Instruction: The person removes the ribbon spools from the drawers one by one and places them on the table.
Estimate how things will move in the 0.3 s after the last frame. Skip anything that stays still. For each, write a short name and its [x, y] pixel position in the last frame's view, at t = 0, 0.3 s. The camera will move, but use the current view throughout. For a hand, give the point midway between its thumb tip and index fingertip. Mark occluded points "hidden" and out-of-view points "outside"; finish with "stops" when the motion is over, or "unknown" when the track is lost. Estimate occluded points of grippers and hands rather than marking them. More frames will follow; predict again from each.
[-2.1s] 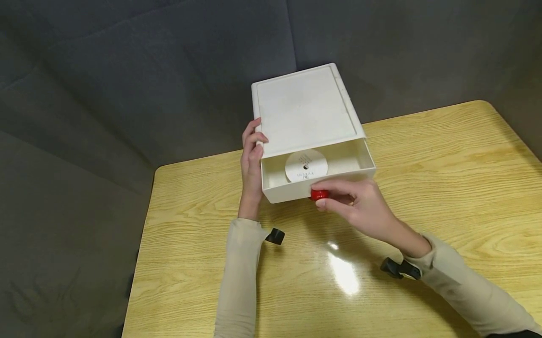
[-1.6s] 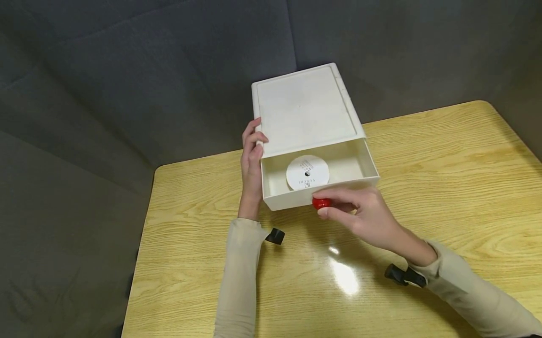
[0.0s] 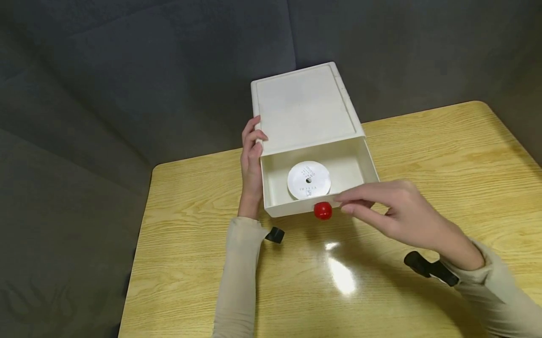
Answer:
right hand: [338, 204] [345, 174]

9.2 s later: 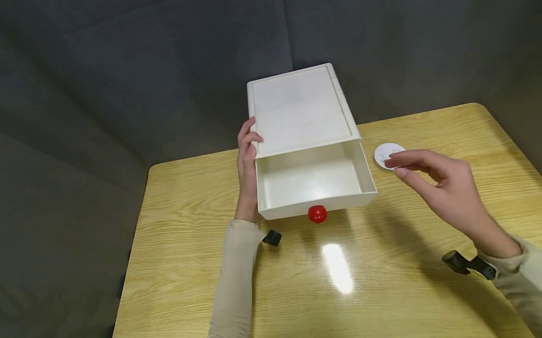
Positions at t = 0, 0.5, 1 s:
right hand: [388, 168] [375, 190] [348, 219]

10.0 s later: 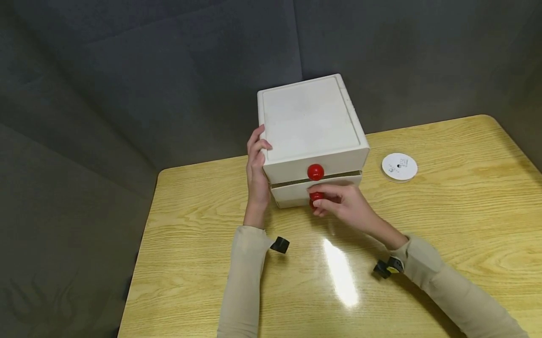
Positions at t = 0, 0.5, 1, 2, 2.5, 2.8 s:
white drawer with red knob: [316, 191] [317, 193] [318, 198] [321, 207] [323, 210] [324, 212]
right hand: [310, 197] [311, 203] [313, 211] [316, 227] [318, 231] [318, 234]

